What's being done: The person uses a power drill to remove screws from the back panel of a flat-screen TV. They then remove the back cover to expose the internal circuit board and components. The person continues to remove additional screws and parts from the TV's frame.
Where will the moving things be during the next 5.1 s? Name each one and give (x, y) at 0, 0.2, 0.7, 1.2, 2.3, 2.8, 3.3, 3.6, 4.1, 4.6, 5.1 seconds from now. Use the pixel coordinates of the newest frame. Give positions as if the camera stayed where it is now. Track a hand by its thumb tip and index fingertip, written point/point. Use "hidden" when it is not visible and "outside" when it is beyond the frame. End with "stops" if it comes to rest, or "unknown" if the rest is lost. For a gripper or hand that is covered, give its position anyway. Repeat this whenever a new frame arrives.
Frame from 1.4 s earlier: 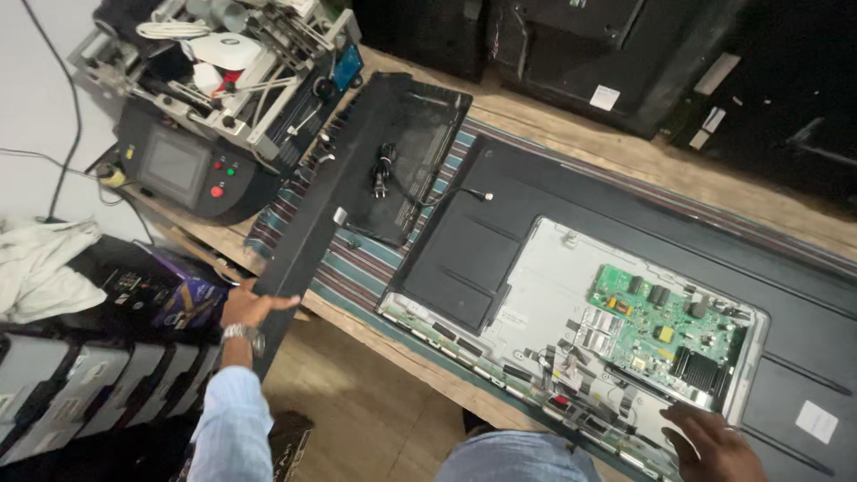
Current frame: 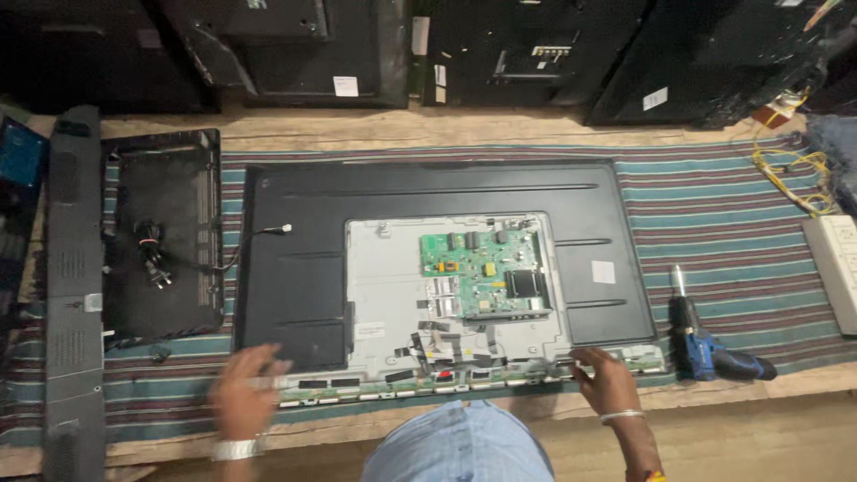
short black plastic port bracket: (506, 316) (506, 316) (488, 324) (484, 330) (494, 336) (500, 329) (500, 333) (500, 332) (506, 334) (508, 338) (524, 345)
left hand: (281, 368)/(274, 354) (433, 355)/(429, 339) (467, 325)/(469, 314) (475, 326)/(479, 317) (465, 333)/(476, 324) (489, 328)/(496, 318) (488, 332)/(492, 321) (495, 331)/(495, 323) (496, 332)/(497, 324) (496, 339)/(497, 332) (498, 329)/(504, 325)
right hand: (576, 366)/(574, 352) (630, 354)/(633, 330) (665, 329)/(663, 313) (539, 329)/(538, 327) (556, 335)/(553, 320) (549, 323)/(545, 313) (554, 325)/(545, 312) (551, 330)/(543, 312) (553, 327)/(550, 310) (562, 337)/(553, 321) (578, 335)/(583, 332)

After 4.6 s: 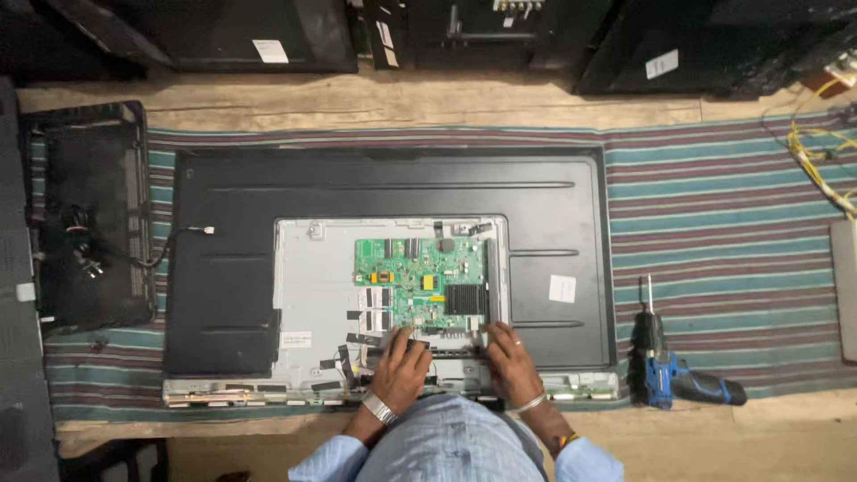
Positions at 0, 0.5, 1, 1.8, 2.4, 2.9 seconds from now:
short black plastic port bracket: (451, 353) (456, 374) (453, 373) (574, 293) stops
left hand: (422, 367)/(423, 361) (407, 372)/(412, 370) (419, 378)/(416, 352) (487, 261)/(487, 245) (497, 272)/(490, 251) (494, 265)/(493, 246)
right hand: (498, 367)/(488, 352) (508, 376)/(509, 378) (508, 381)/(511, 374) (492, 350)/(504, 329) (491, 348)/(502, 342) (484, 346)/(496, 343)

